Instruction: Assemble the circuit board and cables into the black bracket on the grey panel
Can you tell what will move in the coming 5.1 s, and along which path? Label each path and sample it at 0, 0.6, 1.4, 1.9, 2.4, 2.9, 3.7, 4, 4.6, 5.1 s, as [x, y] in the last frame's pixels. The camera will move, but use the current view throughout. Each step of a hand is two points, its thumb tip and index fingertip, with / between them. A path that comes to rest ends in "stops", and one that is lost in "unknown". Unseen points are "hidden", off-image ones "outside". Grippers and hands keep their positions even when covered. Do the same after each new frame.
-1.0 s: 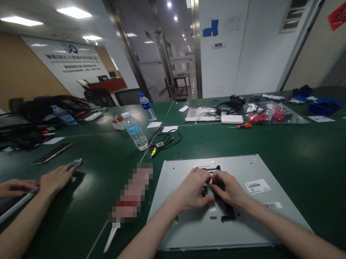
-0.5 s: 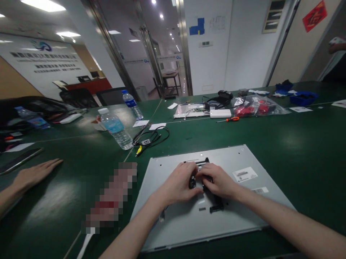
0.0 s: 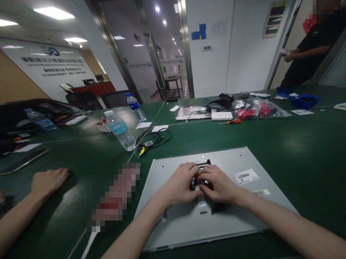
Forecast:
white flat ribbon cable: [201, 194] [200, 192] [201, 193] [200, 194] [202, 202] [202, 196] [201, 192] [201, 191] [201, 191] [202, 196]
left hand: [200, 192]/[199, 182] [202, 196]/[200, 182] [203, 200]/[199, 182] [202, 201]/[202, 179] [202, 198]/[202, 178] [202, 197]/[201, 180] [202, 199]/[202, 181] [203, 201]/[203, 181] [202, 200]/[201, 182] [203, 201]/[205, 177]
right hand: [202, 188]/[200, 187] [203, 191]/[198, 185] [205, 188]/[199, 182] [204, 189]/[199, 185] [204, 187]/[197, 181] [205, 184]/[202, 186] [205, 193]/[200, 185] [205, 194]/[201, 185] [204, 187]/[202, 181] [202, 188]/[200, 183]

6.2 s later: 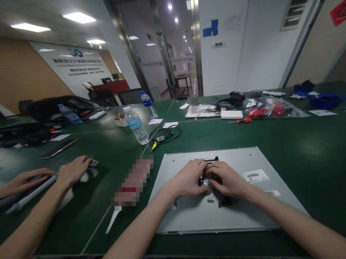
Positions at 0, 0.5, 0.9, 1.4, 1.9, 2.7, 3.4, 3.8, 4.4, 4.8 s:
left hand: [209, 192]/[207, 176] [210, 189]/[208, 174] [211, 192]/[209, 175] [211, 193]/[210, 175] [214, 198]/[212, 171] [210, 181]/[208, 173] [206, 176]/[205, 173] stops
right hand: [212, 182]/[208, 180] [210, 186]/[207, 179] [209, 180]/[208, 179] [210, 180]/[208, 179] [212, 189]/[205, 175] [212, 192]/[204, 175] [214, 189]/[208, 177] [214, 190]/[209, 181] [211, 191]/[208, 181] [209, 194]/[209, 182]

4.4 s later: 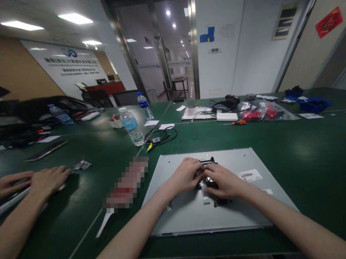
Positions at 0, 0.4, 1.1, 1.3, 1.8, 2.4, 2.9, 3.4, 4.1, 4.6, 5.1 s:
left hand: [203, 174]/[203, 174] [203, 177]/[205, 176] [204, 179]/[204, 175] [204, 176]/[204, 173] [203, 174]/[205, 173] [203, 173]/[205, 173] [203, 173]/[206, 172] [202, 173]/[205, 171] [203, 173]/[204, 171] [202, 180]/[205, 173] [206, 189]/[206, 176]
right hand: [206, 191]/[204, 181] [205, 193]/[205, 181] [206, 192]/[204, 177] [206, 193]/[203, 174] [205, 193]/[204, 178] [207, 193]/[205, 177] [207, 190]/[204, 176] [206, 183]/[207, 174] [206, 181]/[206, 179] [207, 176]/[206, 177] [206, 176]/[207, 180]

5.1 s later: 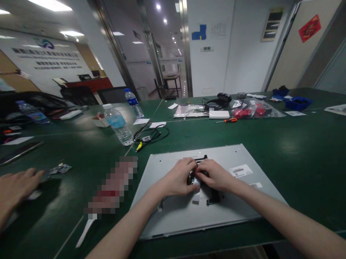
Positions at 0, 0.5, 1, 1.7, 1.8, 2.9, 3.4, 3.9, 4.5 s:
small circuit board: [196, 174] [195, 176] [198, 177] [200, 175] [200, 176] [198, 173] [199, 171] [203, 170] [203, 172]
white flat ribbon cable: [196, 189] [197, 189] [198, 189] [199, 188] [199, 189] [199, 188] [200, 189] [205, 188] [206, 189]
left hand: [198, 189]/[197, 175] [200, 190]/[199, 174] [201, 190]/[199, 175] [200, 188]/[199, 173] [199, 188]/[198, 173] [197, 175]/[199, 173] [199, 175]/[199, 174] [205, 173]/[202, 174] [204, 174]/[203, 171]
right hand: [198, 175]/[199, 179] [197, 174]/[197, 179] [199, 173]/[196, 177] [200, 181]/[194, 177] [201, 185]/[195, 176] [203, 189]/[194, 169] [205, 189]/[198, 165] [211, 187]/[204, 167] [209, 201]/[205, 191]

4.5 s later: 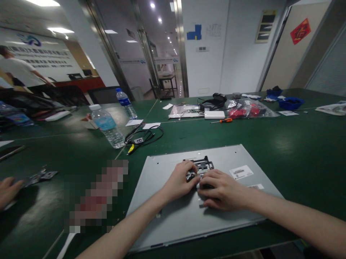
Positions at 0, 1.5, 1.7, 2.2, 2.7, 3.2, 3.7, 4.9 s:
left hand: [198, 178]/[197, 175] [196, 180]/[197, 179] [196, 180]/[198, 177] [197, 179]/[197, 178] [197, 178]/[199, 179] [199, 179]/[201, 183] [200, 184]/[200, 182] [198, 183]/[197, 181]
right hand: [203, 208]/[199, 197] [203, 211]/[203, 202] [203, 210]/[201, 201] [203, 209]/[202, 201] [203, 210]/[202, 201] [203, 212]/[203, 204] [204, 220]/[205, 212] [201, 208]/[205, 201]

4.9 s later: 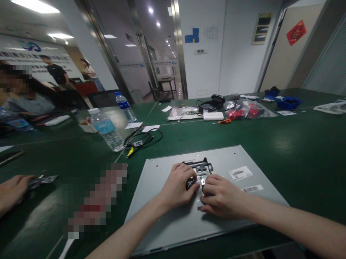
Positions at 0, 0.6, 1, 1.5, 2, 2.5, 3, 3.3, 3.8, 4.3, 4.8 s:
right hand: [201, 211]/[205, 203] [201, 212]/[203, 204] [202, 209]/[202, 200] [201, 211]/[203, 202] [202, 219]/[203, 211] [202, 210]/[203, 201] [202, 212]/[201, 204] [203, 221]/[202, 214] [203, 205]/[204, 200] [202, 210]/[202, 200] [201, 211]/[199, 200]

